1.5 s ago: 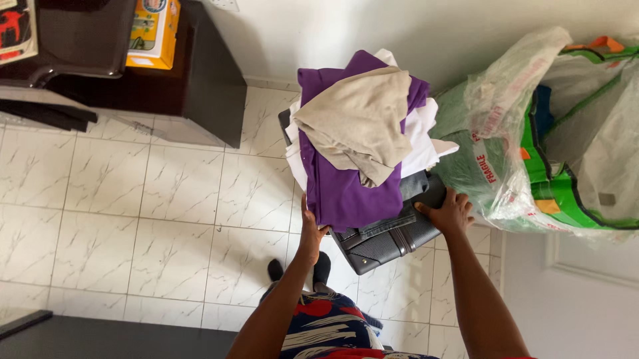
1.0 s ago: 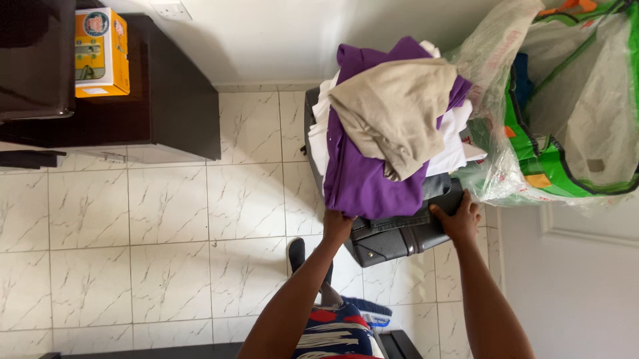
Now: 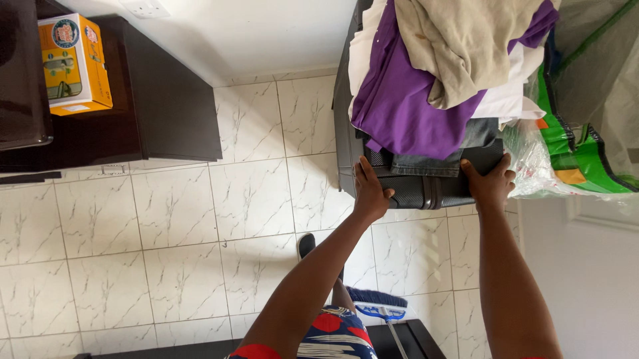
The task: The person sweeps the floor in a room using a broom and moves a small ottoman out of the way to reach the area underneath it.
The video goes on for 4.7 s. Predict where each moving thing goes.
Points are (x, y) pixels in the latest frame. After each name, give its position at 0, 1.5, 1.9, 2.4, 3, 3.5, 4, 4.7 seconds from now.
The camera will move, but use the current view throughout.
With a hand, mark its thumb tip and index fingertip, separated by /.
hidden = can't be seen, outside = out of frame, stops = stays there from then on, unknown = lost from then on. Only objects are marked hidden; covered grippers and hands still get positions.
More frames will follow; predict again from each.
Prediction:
dark grey wheeled suitcase: (414, 182) (389, 147) stops
blue broom with grey handle: (389, 324) (389, 324) (389, 324) (389, 324) (389, 324) (389, 324) (389, 324) outside
left hand: (392, 189)/(360, 157) (306, 288)/(311, 276) (333, 303)/(333, 285) outside outside outside outside outside
right hand: (460, 163)/(510, 154) (379, 259)/(383, 242) (394, 263)/(388, 243) (391, 308)/(377, 290) outside outside outside outside

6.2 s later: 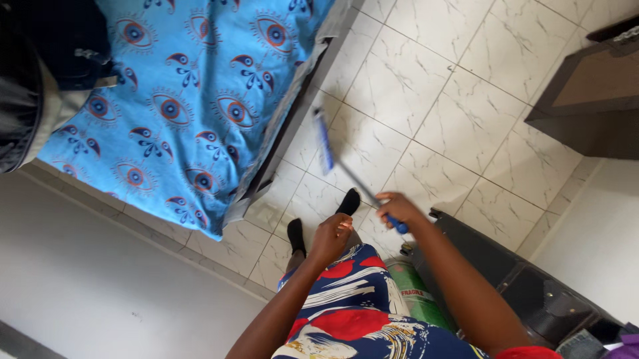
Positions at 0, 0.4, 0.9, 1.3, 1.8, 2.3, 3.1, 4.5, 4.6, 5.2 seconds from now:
blue broom with grey handle: (351, 177) (365, 177) (374, 171) (413, 129) (418, 166) (407, 168) (435, 176) (496, 187) (493, 193) (531, 188)
left hand: (350, 228)/(350, 221) (374, 217)/(372, 210) (391, 214)/(391, 209) (400, 186)/(403, 173) (385, 120)/(383, 122) (377, 111)/(376, 115) (432, 134)/(431, 135) (538, 113)/(531, 118) (535, 111)/(526, 116) (567, 138)/(558, 141)
right hand: (379, 214)/(376, 198) (381, 200)/(381, 199) (411, 210)/(407, 195) (416, 181)/(419, 167) (404, 180)/(408, 181) (409, 172)/(409, 175) (442, 178)/(440, 181) (500, 181)/(498, 182) (498, 186)/(498, 186) (548, 189)/(548, 194)

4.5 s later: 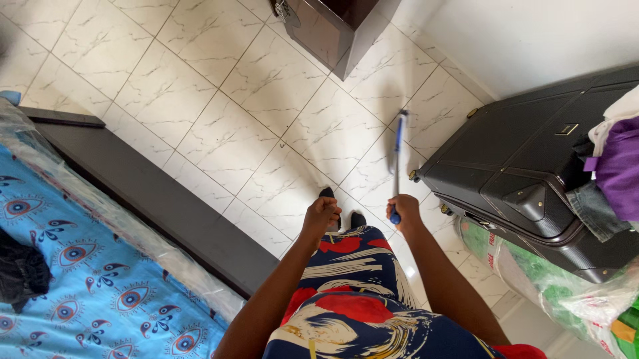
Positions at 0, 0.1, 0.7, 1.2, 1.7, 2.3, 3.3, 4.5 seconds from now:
blue broom with grey handle: (396, 168) (402, 168) (410, 138) (456, 99) (469, 72) (457, 62) (410, 94) (419, 97)
left hand: (333, 205)/(336, 203) (331, 206)/(334, 204) (361, 179)/(362, 177) (413, 152)/(414, 151) (425, 133)/(425, 133) (425, 133)/(425, 133) (410, 148)/(410, 146) (344, 166)/(347, 162)
right hand: (390, 199)/(390, 201) (394, 195)/(394, 197) (406, 172)/(411, 168) (442, 120)/(446, 122) (469, 119)/(467, 110) (459, 109)/(458, 100) (437, 132)/(436, 129) (428, 136)/(428, 134)

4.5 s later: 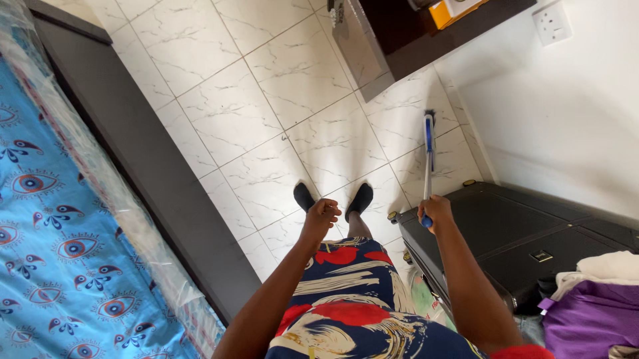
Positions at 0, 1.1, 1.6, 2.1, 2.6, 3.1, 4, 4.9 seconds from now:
blue broom with grey handle: (428, 168) (317, 136) (340, 157) (261, 126) (279, 155) (270, 104) (311, 77) (321, 70)
left hand: (332, 209)/(336, 205) (279, 209)/(285, 205) (272, 202)/(278, 198) (260, 204)/(266, 202) (248, 200)/(254, 197) (257, 178)/(263, 176) (281, 135)/(285, 134) (279, 131)/(284, 131)
right hand: (421, 207)/(421, 205) (316, 176)/(318, 175) (332, 192)/(334, 192) (288, 155)/(289, 154) (289, 173)/(290, 176) (299, 131)/(298, 130) (330, 99)/(332, 101) (334, 93)/(335, 92)

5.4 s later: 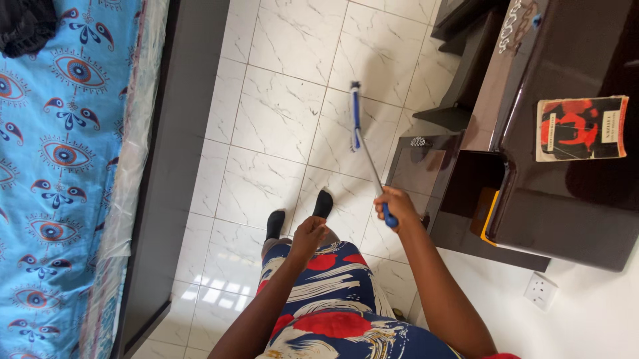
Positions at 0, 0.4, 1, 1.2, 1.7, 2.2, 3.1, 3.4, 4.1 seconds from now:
blue broom with grey handle: (367, 158) (302, 197) (293, 157) (284, 140) (215, 206) (229, 133) (202, 125) (215, 70) (262, 85)
left hand: (325, 225)/(327, 223) (309, 220)/(307, 217) (275, 238)/(268, 233) (268, 236)/(262, 232) (222, 220)/(220, 217) (201, 220)/(204, 216) (203, 177)/(193, 177) (213, 155)/(203, 155) (224, 140)/(217, 131)
right hand: (377, 199)/(379, 187) (336, 228)/(334, 216) (314, 178)/(314, 172) (309, 177)/(309, 160) (244, 219)/(244, 214) (238, 171)/(244, 164) (232, 130)/(232, 127) (243, 87)/(247, 84) (281, 109)/(284, 99)

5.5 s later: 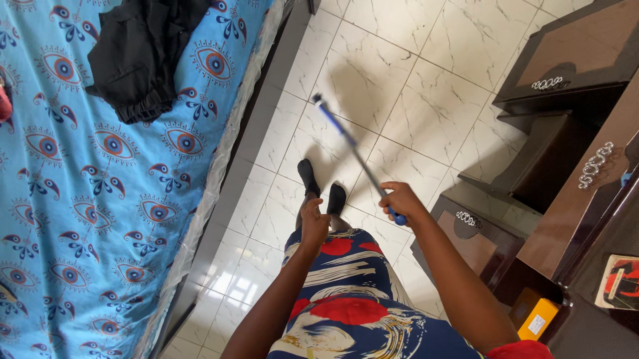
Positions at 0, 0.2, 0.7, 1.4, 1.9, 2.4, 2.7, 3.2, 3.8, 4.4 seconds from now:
blue broom with grey handle: (359, 160) (336, 166) (357, 114) (314, 77) (296, 84) (315, 47) (336, 31) (337, 44) (343, 36) (356, 7)
left hand: (327, 219)/(321, 201) (324, 212)/(318, 194) (298, 192)/(297, 176) (270, 163)/(268, 149) (279, 151)/(277, 138) (299, 123)/(296, 110) (309, 111)/(305, 99) (316, 112)/(312, 100) stops
right hand: (381, 204)/(379, 187) (362, 198)/(361, 187) (368, 162)/(371, 148) (322, 105)/(326, 103) (320, 110)/(324, 107) (345, 77)/(344, 76) (359, 64)/(360, 61) (362, 74)/(363, 71) (367, 69)/(367, 67) (387, 36)/(387, 36)

